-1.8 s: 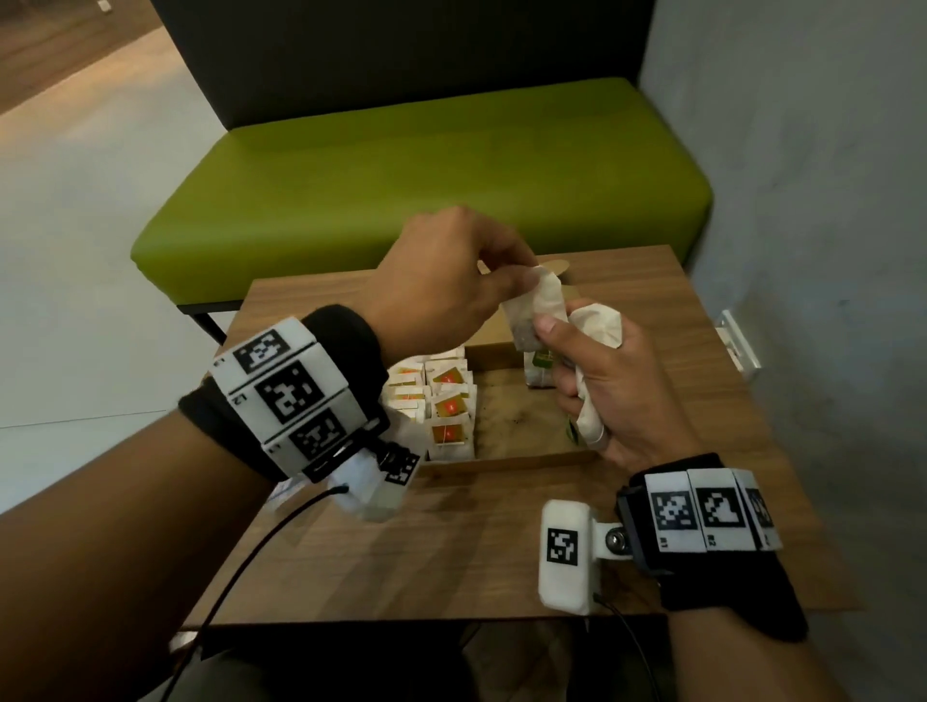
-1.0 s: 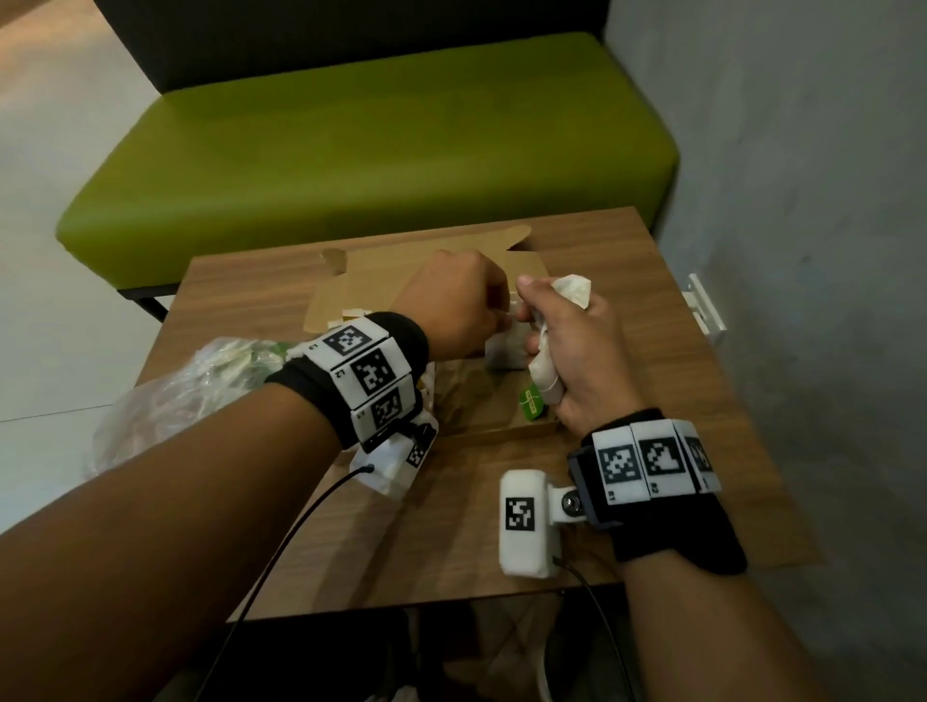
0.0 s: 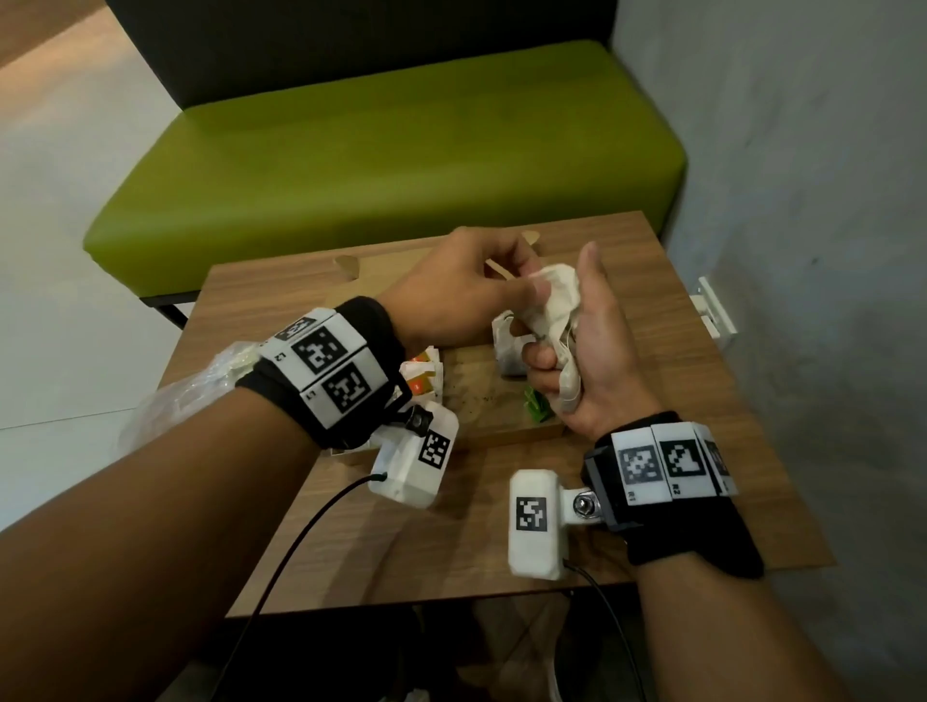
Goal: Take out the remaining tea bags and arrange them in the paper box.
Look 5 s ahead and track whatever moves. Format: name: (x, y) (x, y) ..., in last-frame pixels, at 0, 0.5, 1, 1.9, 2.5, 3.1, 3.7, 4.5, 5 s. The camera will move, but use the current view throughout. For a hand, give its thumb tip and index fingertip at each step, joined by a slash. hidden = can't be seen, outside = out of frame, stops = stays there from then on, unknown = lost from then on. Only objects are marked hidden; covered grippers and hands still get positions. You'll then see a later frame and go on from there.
white tea bag with green tag: (553, 294) (505, 321) (472, 305) (452, 217) (456, 337) (482, 317) (512, 355) (502, 356) (494, 357)
white tea bag with green tag: hidden hidden hidden hidden hidden hidden hidden (531, 334) (476, 275)
bunch of white tea bags: (562, 344) (568, 336) (578, 341) (527, 369) (548, 356) (543, 346) (575, 339) (555, 323) (558, 315)
left hand: (544, 285)/(533, 289) (522, 282)/(531, 251) (476, 271)/(480, 273) (440, 183)/(446, 207) (485, 292)/(468, 314) (486, 315)/(482, 307) (513, 349)/(504, 337) (525, 340)/(515, 311) (460, 289)/(462, 286)
right hand: (591, 243)/(500, 270) (510, 301)/(526, 305) (525, 299)/(528, 304) (473, 314)/(485, 339) (502, 304)/(489, 301) (514, 272)/(526, 288) (572, 245)/(542, 289) (550, 256)/(536, 275) (511, 286)/(514, 276)

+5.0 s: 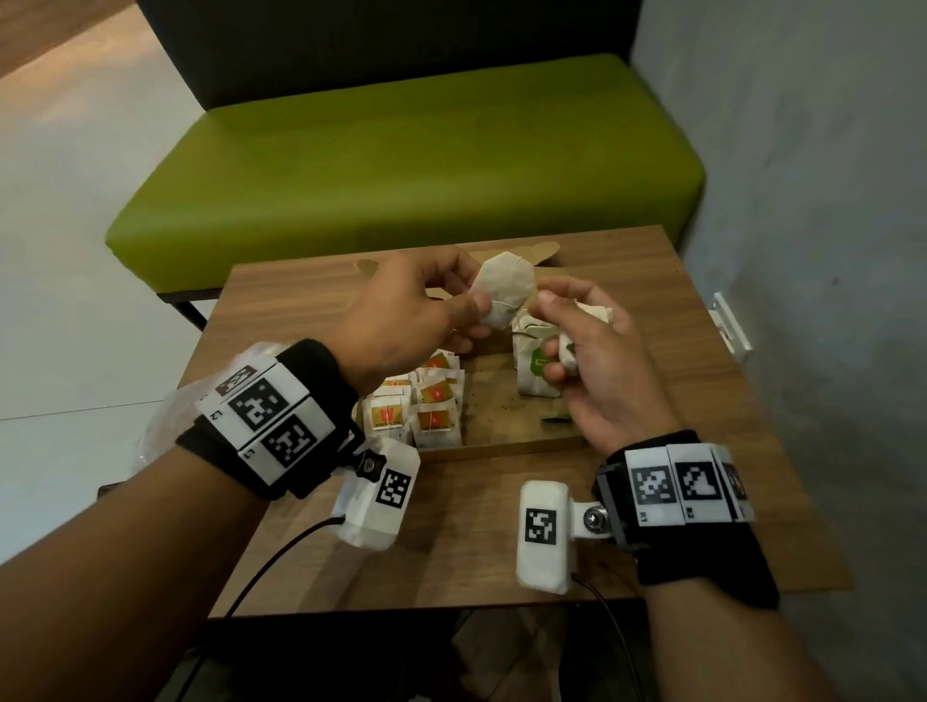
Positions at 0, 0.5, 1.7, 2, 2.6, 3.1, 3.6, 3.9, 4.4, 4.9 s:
white tea bag with green tag: (503, 287) (477, 260) (473, 344) (478, 333) (469, 307) (511, 327) (499, 341) (493, 353) (497, 340) (494, 345)
bunch of white tea bags: (582, 329) (558, 338) (554, 313) (556, 317) (563, 316) (561, 323) (566, 331) (576, 334) (576, 333) (562, 349)
left hand: (487, 300)/(489, 297) (469, 260)/(466, 276) (447, 347)/(460, 363) (463, 338)/(482, 353) (465, 290)/(462, 309) (494, 312)/(497, 310) (488, 328)/(489, 324) (486, 339)/(484, 337) (486, 316)/(486, 330) (509, 289)/(490, 286)
right hand: (536, 299)/(539, 289) (513, 305)/(501, 316) (511, 305)/(503, 292) (508, 300)/(497, 291) (510, 280)/(511, 293) (510, 294)/(508, 307) (524, 295)/(520, 312) (537, 296)/(532, 316) (538, 294)/(533, 316) (574, 267)/(533, 311)

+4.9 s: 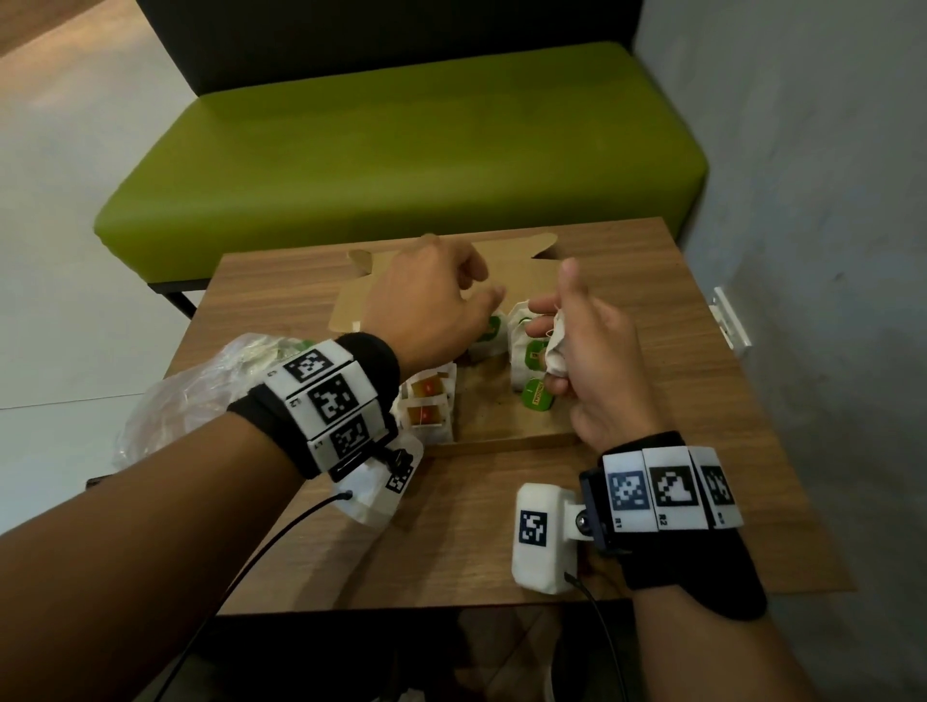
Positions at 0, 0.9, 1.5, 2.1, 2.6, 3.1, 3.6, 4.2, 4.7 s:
white tea bag with green tag: hidden (496, 282) (485, 298) (413, 225) (470, 257) (465, 265) (484, 241) (460, 262) (469, 333)
bunch of white tea bags: (558, 343) (558, 330) (568, 308) (580, 317) (526, 329) (505, 343) (529, 331) (503, 338) (531, 315)
left hand: (504, 280)/(484, 277) (476, 268)/(473, 282) (471, 290)/(475, 279) (406, 212)/(416, 217) (464, 253)/(467, 249) (458, 253)/(461, 239) (468, 242)/(464, 234) (444, 251)/(442, 254) (466, 305)/(478, 324)
right hand: (570, 257)/(528, 303) (526, 285)/(532, 289) (512, 289)/(515, 286) (549, 282)/(533, 273) (475, 310)/(471, 285) (463, 322)/(446, 327) (488, 298)/(471, 311) (454, 338)/(455, 332) (478, 309)/(483, 297)

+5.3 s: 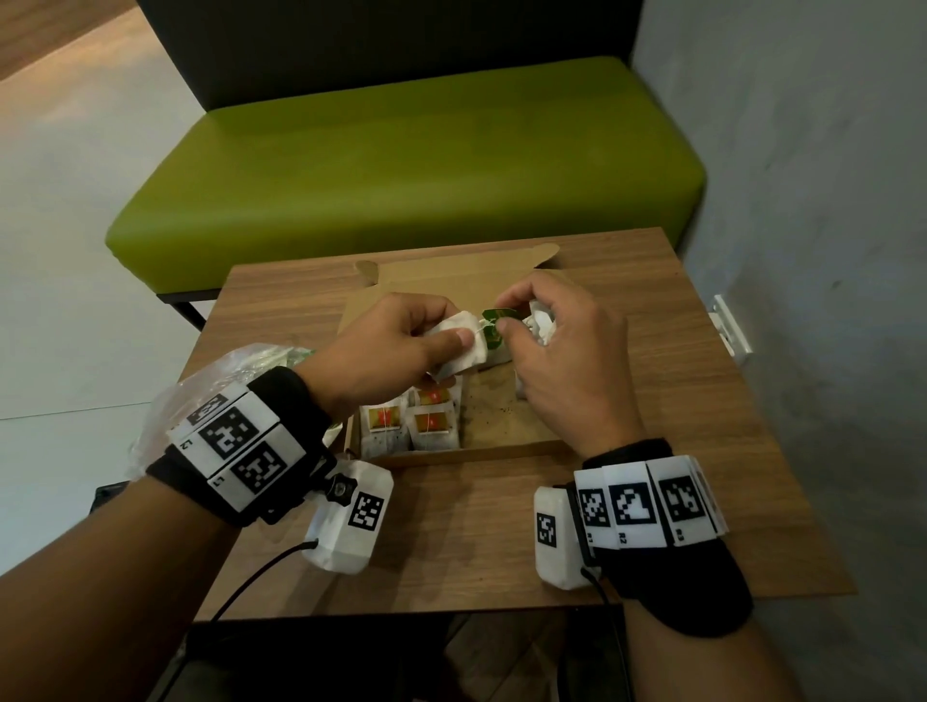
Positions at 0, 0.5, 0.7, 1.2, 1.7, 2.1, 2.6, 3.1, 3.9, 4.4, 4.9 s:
white tea bag with green tag: (458, 344) (470, 322) (472, 319) (480, 293) (504, 301) (488, 318) (489, 349) (494, 351) (491, 337) (486, 362) (491, 354)
bunch of white tea bags: (539, 324) (553, 321) (552, 322) (545, 327) (539, 330) (526, 340) (585, 322) (592, 322) (541, 350) (534, 355) (543, 349)
left hand: (471, 331)/(473, 351) (476, 317)/(490, 310) (475, 310)/(488, 314) (487, 288)/(455, 272) (492, 289)/(507, 289) (485, 305)/(500, 300) (484, 331)/(493, 333) (483, 340)/(492, 347) (483, 305)/(479, 311) (485, 334)/(493, 332) (490, 328)/(492, 324)
right hand: (505, 317)/(499, 311) (508, 298)/(494, 296) (500, 308)/(497, 305) (494, 310)/(490, 315) (494, 308)/(486, 321) (483, 332)/(487, 341) (539, 299)/(536, 311) (546, 297)/(536, 310) (493, 336)/(489, 336) (494, 349)/(496, 352) (496, 336)/(503, 344)

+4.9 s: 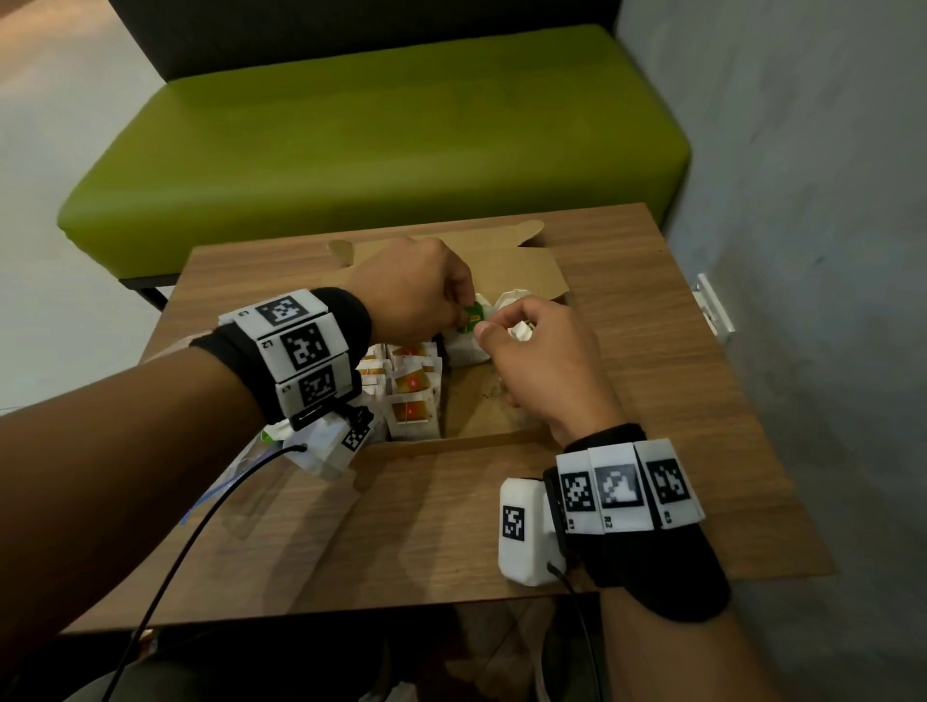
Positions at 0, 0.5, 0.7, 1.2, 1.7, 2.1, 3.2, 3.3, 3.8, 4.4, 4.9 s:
white tea bag with green tag: hidden hidden (524, 318) (499, 300) (495, 309) (489, 329) (484, 318) (478, 316) (497, 299) (467, 358) (470, 338)
white tea bag with orange tag: hidden hidden hidden (534, 336) (545, 320) (553, 327) (578, 306) (567, 308) (565, 306) (511, 321) (510, 313)
bunch of white tea bags: (520, 330) (502, 340) (525, 338) hidden hidden hidden hidden hidden hidden hidden hidden
left hand: (466, 309)/(468, 305) (510, 257)/(497, 257) (533, 316)/(518, 286) (485, 281)/(475, 287) (495, 264)/(491, 276) (482, 278)/(489, 282) (473, 282)/(470, 290) (470, 277)/(467, 285) (466, 283)/(499, 250) (495, 329)/(484, 335) (476, 294)/(467, 287)
right hand: (471, 317)/(478, 325) (512, 252)/(488, 286) (584, 234)/(499, 268) (503, 277)/(482, 277) (493, 300)/(495, 300) (496, 290)/(500, 290) (514, 295)/(507, 286) (507, 290)/(497, 287) (509, 289)/(496, 277) (534, 340)/(528, 295) (508, 322)/(522, 299)

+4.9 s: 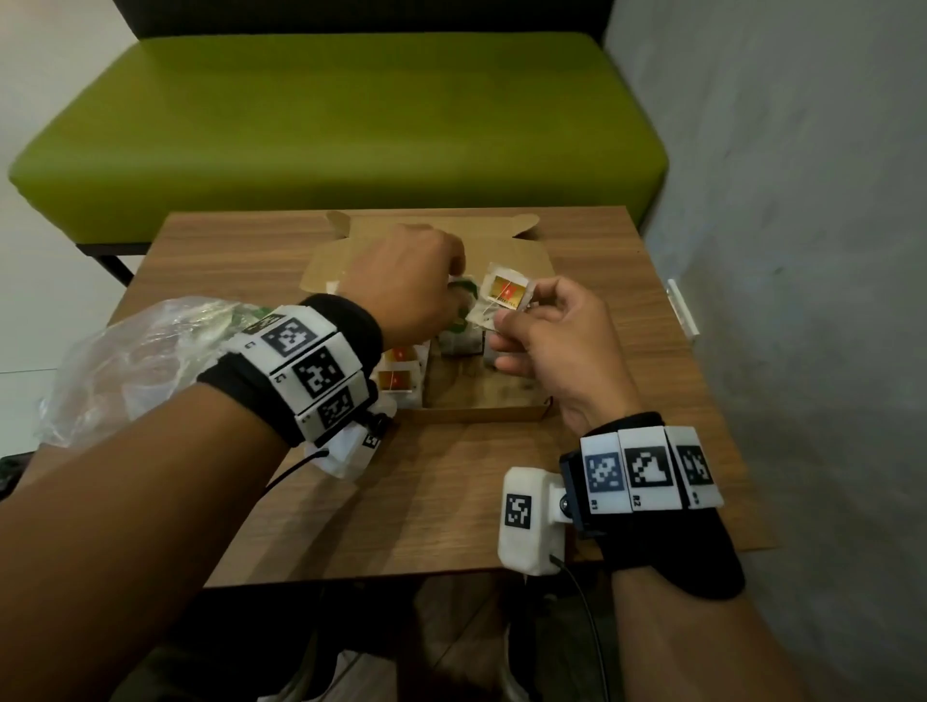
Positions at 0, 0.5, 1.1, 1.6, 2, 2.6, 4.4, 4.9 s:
white tea bag with orange tag: (501, 297) (467, 293) (379, 375) (383, 383) (397, 392) (397, 382) stops
clear plastic zip bag: (133, 362) (133, 362) (133, 362) (133, 362) (133, 362) (133, 362) (137, 427) (126, 432)
left hand: (466, 278)/(457, 272) (463, 275)/(455, 287) (375, 361)/(363, 361) (376, 377)/(370, 373) (411, 396)/(380, 387) (359, 312)/(331, 309) (128, 388)/(163, 354) (133, 389)/(160, 346)
right hand: (498, 307)/(512, 285) (479, 314)/(485, 290) (384, 405)/(396, 408) (388, 415)/(401, 405) (399, 422)/(410, 419) (392, 338)/(416, 353) (242, 407)/(253, 403) (181, 478)/(181, 432)

